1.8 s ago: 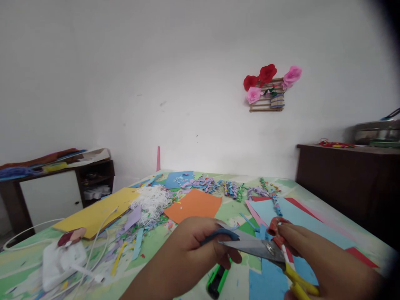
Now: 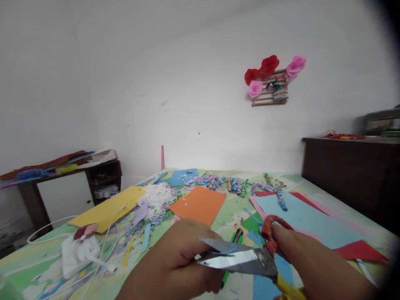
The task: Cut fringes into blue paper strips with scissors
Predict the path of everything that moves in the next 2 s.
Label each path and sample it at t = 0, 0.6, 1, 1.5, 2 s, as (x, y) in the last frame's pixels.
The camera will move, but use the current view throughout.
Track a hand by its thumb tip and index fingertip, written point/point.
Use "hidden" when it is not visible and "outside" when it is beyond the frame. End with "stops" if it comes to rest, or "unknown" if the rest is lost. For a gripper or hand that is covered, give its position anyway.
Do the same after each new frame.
small blue paper strip: (212, 252) (212, 240) (213, 243) (216, 250) (216, 246)
left hand: (222, 262)/outside (220, 244)/(230, 285) (220, 248)/(233, 284) (215, 252)/(224, 288) (207, 257)/(218, 291)
right hand: (283, 282)/(266, 254) (274, 280)/(262, 225) (285, 283)/(263, 230) (282, 288)/(262, 235) (289, 275)/(263, 245)

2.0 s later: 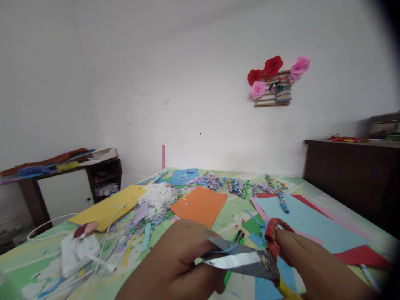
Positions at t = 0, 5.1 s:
scissors with red and yellow handles: (266, 264) (264, 256)
left hand: (211, 261)/(223, 297) (237, 267)/(245, 282)

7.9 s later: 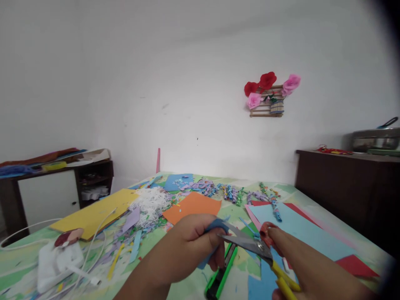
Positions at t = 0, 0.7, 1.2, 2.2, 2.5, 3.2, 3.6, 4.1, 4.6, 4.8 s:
scissors with red and yellow handles: (260, 247) (255, 256) (256, 258) (255, 260) (253, 258) (254, 263) (254, 264) (253, 266) (256, 261) (255, 262)
small blue paper strip: (214, 228) (219, 239) (220, 249) (221, 246) (218, 249) (214, 253) (216, 248) (215, 262) (212, 244) (213, 246)
left hand: (226, 231)/(221, 263) (225, 244)/(222, 276) (232, 258)/(230, 283) (210, 258)/(222, 285) (214, 264)/(214, 297) (227, 264)/(214, 299) (216, 256)/(220, 292) (218, 267)/outside (220, 257)/(217, 296) (218, 256)/(220, 289)
right hand: (285, 291)/(258, 241) (276, 291)/(252, 249) (268, 278)/(252, 245) (269, 285)/(249, 241) (270, 297)/(254, 257) (273, 297)/(251, 255) outside/(250, 255) outside/(252, 261) outside/(250, 244) outside/(250, 250)

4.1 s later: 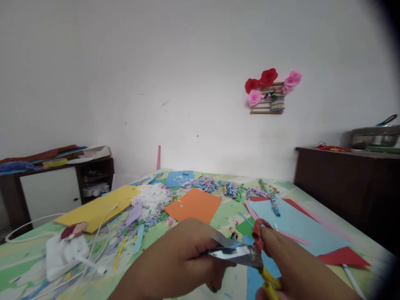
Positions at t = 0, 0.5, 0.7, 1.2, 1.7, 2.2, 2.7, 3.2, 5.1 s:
scissors with red and yellow handles: (252, 255) (255, 251) (254, 251) (252, 252) (250, 252) (257, 248) (281, 231) (265, 236) hidden
small blue paper strip: (217, 249) (215, 233) (216, 235) (216, 237) (216, 235) (212, 241) (205, 223) (215, 217) (214, 237)
left hand: (221, 254)/(218, 290) (222, 244)/(220, 279) (220, 244)/(222, 272) (223, 240)/(217, 278) (226, 251)/(230, 275) (235, 244)/(237, 262) (220, 214)/(216, 219) (227, 207)/(223, 222) (215, 241)/(225, 260)
right hand: (269, 294)/(252, 251) (269, 286)/(250, 235) (271, 290)/(250, 241) (269, 288)/(249, 244) (265, 281)/(252, 249) (270, 284)/(255, 244) (301, 262)/(275, 219) (283, 269)/(262, 233) unknown

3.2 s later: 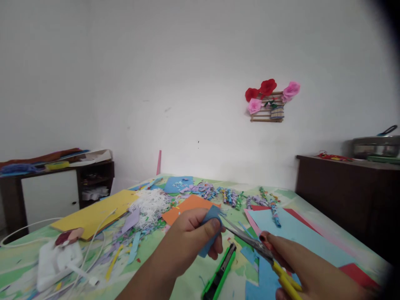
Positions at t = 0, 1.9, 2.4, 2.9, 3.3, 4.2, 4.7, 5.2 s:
scissors with red and yellow handles: (262, 249) hidden (251, 267) (253, 264) (252, 268) (252, 277) hidden hidden
small blue paper strip: (211, 228) (209, 250) (210, 245) (211, 245) (209, 241) (205, 250) (204, 245) (206, 244)
left hand: (222, 219)/(219, 234) (210, 254)/(219, 276) (216, 253)/(219, 291) (223, 252)/(218, 284) (218, 249)/(221, 274) (211, 255)/(215, 285) (206, 251)/(210, 284) (217, 253)/(209, 277)

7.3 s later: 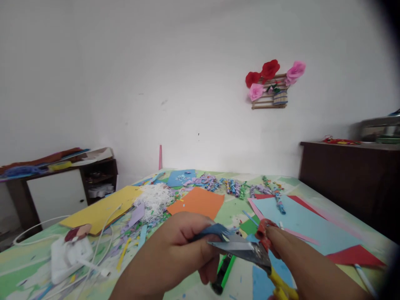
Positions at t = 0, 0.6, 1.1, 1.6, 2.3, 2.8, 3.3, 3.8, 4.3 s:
scissors with red and yellow handles: (258, 253) (259, 261) (256, 262) (257, 265) (255, 261) (257, 258) (262, 250) (256, 257) (258, 257)
small blue paper strip: (212, 231) (214, 239) (210, 240) (212, 244) (210, 244) (213, 243) (218, 225) (218, 234) (221, 233)
left hand: (227, 242)/(216, 276) (218, 256)/(224, 282) (216, 252)/(222, 281) (216, 255)/(226, 285) (216, 250)/(220, 291) (217, 250)/(220, 285) (228, 234)/(227, 268) (222, 246)/(227, 281) (225, 246)/(224, 282)
right hand: (275, 282)/(255, 249) (279, 293)/(253, 252) (267, 294)/(247, 248) (268, 283)/(251, 259) (279, 279)/(255, 257) (268, 282)/(256, 250) (283, 287)/(257, 240) outside/(256, 255) outside/(256, 256)

